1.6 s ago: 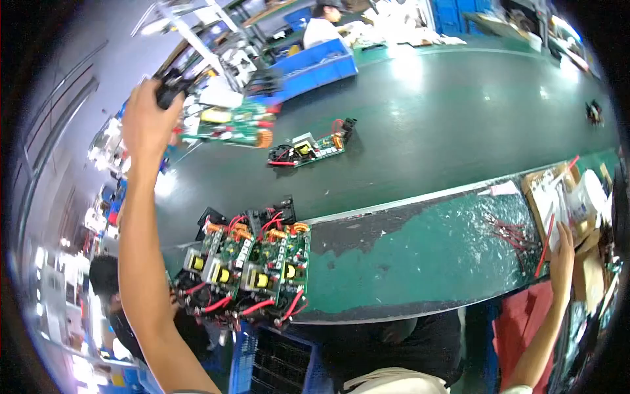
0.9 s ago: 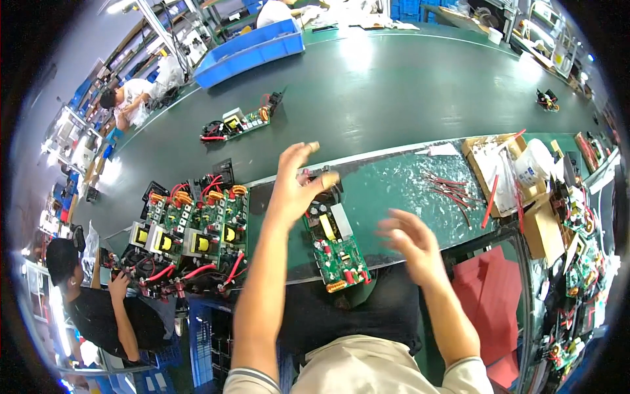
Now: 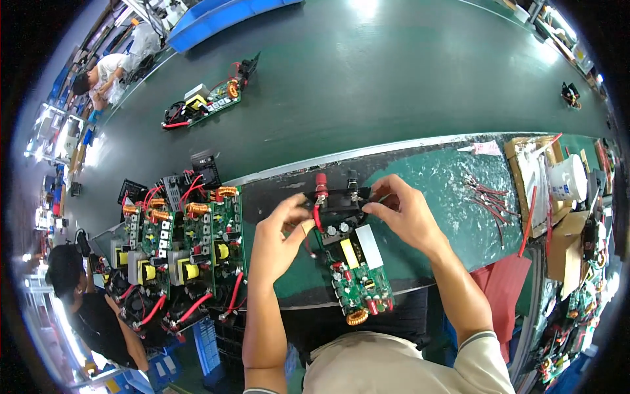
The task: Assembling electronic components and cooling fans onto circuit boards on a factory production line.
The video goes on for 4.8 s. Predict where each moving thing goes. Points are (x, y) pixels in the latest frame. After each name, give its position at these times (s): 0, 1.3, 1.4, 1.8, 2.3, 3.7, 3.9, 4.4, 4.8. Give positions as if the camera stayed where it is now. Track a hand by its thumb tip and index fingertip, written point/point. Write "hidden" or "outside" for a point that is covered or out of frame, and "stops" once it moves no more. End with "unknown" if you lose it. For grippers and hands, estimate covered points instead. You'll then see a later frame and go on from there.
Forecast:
green circuit board with cooling fan: (357, 264) (361, 277) (364, 279) (357, 259) (356, 262) stops
left hand: (310, 224)/(302, 196) (349, 270)/(356, 259) (347, 269)/(352, 258) (332, 204)/(331, 189) (320, 188)/(318, 173) (349, 206)/(367, 182) (347, 214)/(364, 188) (362, 251)/(354, 207) (357, 256)/(350, 213)
right hand: (370, 206)/(377, 192) (325, 204)/(329, 211) (368, 201)/(358, 204) (378, 203)/(375, 204) (368, 207)/(366, 207) (369, 203)/(367, 201) (367, 201)/(362, 197) (363, 209)/(357, 210) (353, 211)/(348, 212)

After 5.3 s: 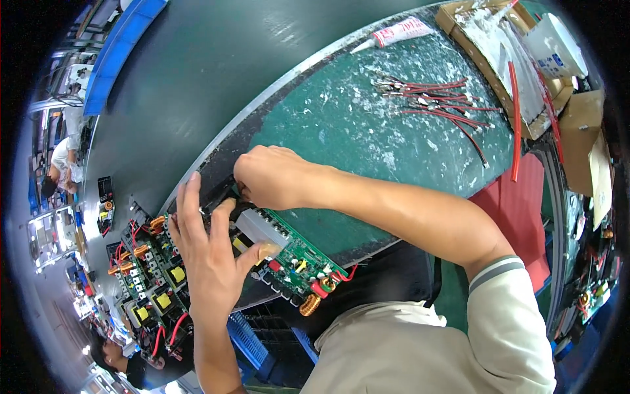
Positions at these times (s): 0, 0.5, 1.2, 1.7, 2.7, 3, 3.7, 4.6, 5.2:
green circuit board with cooling fan: (279, 252) (278, 254) (279, 255) (281, 254) (278, 256) (278, 258) (278, 295) (280, 253) (283, 256)
white and pink glue tube: (398, 33) (398, 33) (398, 33) (398, 33) (398, 33) (398, 33) (218, 232) (289, 185) (281, 186)
left hand: (266, 242)/(229, 203) (273, 244)/(228, 205) (272, 244)/(228, 204) (257, 240)/(227, 197) (259, 239)/(227, 203) (255, 240)/(223, 202) (238, 238)/(169, 187) (255, 240)/(232, 200) (264, 249)/(233, 224)
right hand: (251, 191)/(254, 190) (253, 192)/(248, 191) (256, 193)/(256, 193) (247, 192)/(249, 195) (252, 195)/(247, 183) (250, 187)/(246, 174) (268, 200)/(233, 203) (305, 173)/(294, 167) (295, 182)/(285, 184)

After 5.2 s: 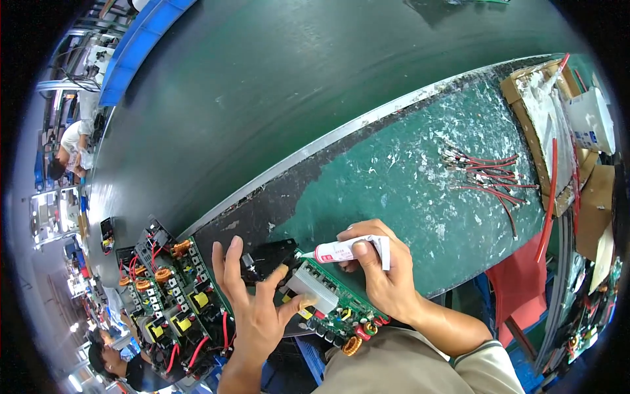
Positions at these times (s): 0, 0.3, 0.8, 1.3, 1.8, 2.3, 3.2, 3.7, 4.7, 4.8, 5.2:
green circuit board with cooling fan: (325, 299) (325, 299) (325, 299) (325, 298) (313, 312) (316, 322) (286, 317) stops
white and pink glue tube: (348, 250) (345, 253) (344, 256) (343, 254) (439, 153) (477, 118) stops
thin red and black wire lead: hidden hidden hidden hidden hidden hidden hidden (467, 150) (547, 109) (543, 111) (577, 127)
left hand: (312, 297)/(279, 269) (314, 298)/(280, 270) (313, 297)/(280, 270) (315, 298)/(277, 267) (258, 273)/(260, 252) (259, 257)/(262, 234) (220, 306)/(202, 300) (346, 318)/(332, 295) (367, 315)/(366, 303) (371, 313)/(370, 301) (454, 257)/(433, 201)
right hand: (356, 242)/(342, 238) (351, 245)/(338, 241) (351, 247)/(339, 242) (350, 245)/(338, 240) (463, 138)/(453, 138) (399, 295)/(412, 250) (468, 150)/(451, 114) (476, 152)/(473, 143) (545, 133)/(546, 121) (547, 127)/(546, 116) (584, 151)/(585, 147)

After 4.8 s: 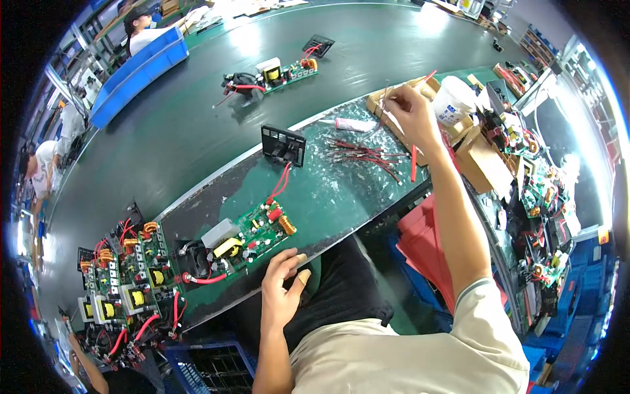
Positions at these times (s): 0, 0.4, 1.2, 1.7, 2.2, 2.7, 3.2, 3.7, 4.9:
green circuit board with cooling fan: (241, 241) (241, 241) (241, 241) (241, 241) (241, 241) (232, 241) (233, 241) (234, 239) (226, 229)
thin red and black wire lead: (384, 99) (397, 91) (283, 204) (285, 234) (286, 235) (270, 225) (268, 229) (268, 234) (248, 220)
left hand: (305, 274)/(301, 258) (346, 188)/(319, 153) (252, 224)/(239, 200) (263, 263)/(238, 239) (258, 265)/(228, 245) (267, 279)/(254, 246) (273, 277)/(249, 242) (272, 272)/(248, 244) (262, 215)/(259, 204)
right hand: (388, 106)/(389, 102) (408, 100)/(408, 98) (288, 215)/(277, 193) (277, 242)/(273, 237) (278, 240)/(276, 242) (259, 229)/(249, 226) (257, 235)/(248, 231) (258, 237)/(249, 232) (281, 180)/(283, 169)

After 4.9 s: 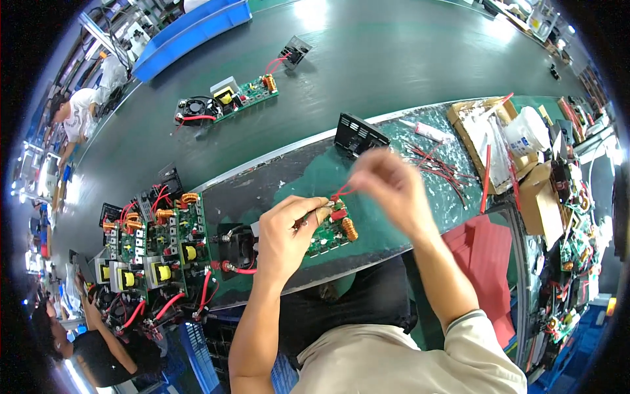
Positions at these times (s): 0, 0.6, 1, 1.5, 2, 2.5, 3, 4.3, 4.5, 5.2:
black socket panel: (360, 136) (378, 159) (382, 166) (376, 148) (356, 169) (384, 201) (389, 209) (355, 176) (361, 169) (371, 178)
thin red and black wire lead: (307, 216) (331, 211) (330, 215) (324, 213) (302, 214) (330, 201) (333, 201) (337, 204) (340, 205) (346, 211)
left hand: (324, 213)/(323, 201) (346, 210)/(347, 199) (345, 215)/(344, 205) (341, 211)/(342, 200) (320, 212)/(321, 200) (340, 203)/(343, 194) (341, 203)/(345, 194) (335, 207)/(340, 197) (339, 206)/(342, 190) (341, 214)/(346, 200)
right hand: (355, 181)/(358, 169) (377, 178)/(367, 177) (377, 191)/(366, 183) (407, 176)/(382, 154) (366, 142)/(367, 149) (408, 200)/(391, 178) (417, 218)/(396, 177) (358, 211)/(359, 183) (361, 196)/(362, 193) (353, 212)/(350, 217)

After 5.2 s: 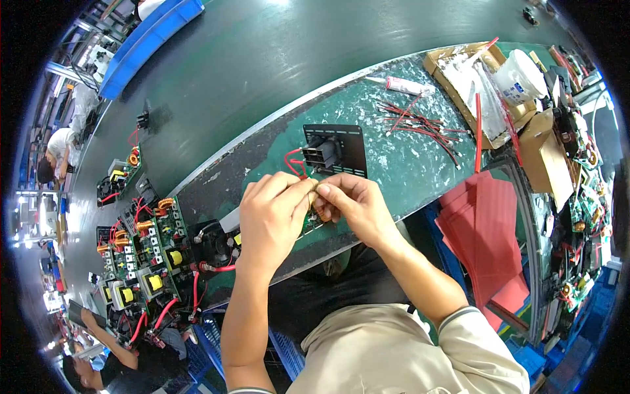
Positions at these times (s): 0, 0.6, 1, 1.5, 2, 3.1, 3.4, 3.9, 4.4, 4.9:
green circuit board with cooling fan: (237, 231) (237, 231) (237, 231) (237, 231) (237, 231) (237, 231) (237, 231) (237, 231) (265, 219) (270, 209)
black socket panel: (335, 151) (311, 135) (306, 135) (301, 136) (327, 144) (317, 152) (308, 132) stops
thin red and black wire lead: (313, 192) (298, 173) (294, 172) (297, 170) (286, 186) stops
green circuit board with cooling fan: (120, 177) (120, 177) (120, 177) (120, 177) (120, 177) (129, 159) (210, 49) (258, 54) stops
left hand: (307, 196)/(309, 181) (300, 171)/(299, 162) (290, 172)/(292, 163) (294, 170)/(295, 162) (242, 158)/(235, 146) (131, 143)/(132, 134) (250, 21)/(240, 23) (267, 80)/(250, 62) (296, 242)/(259, 193) (301, 228)/(260, 184)
right hand: (319, 193)/(319, 197) (317, 166)/(319, 150) (318, 163)/(313, 137) (321, 170)/(313, 141) (337, 181)/(346, 159) (318, 196)/(329, 186) (333, 175)/(344, 169) (337, 185)/(352, 177) (320, 235)/(302, 182) (315, 224)/(305, 181)

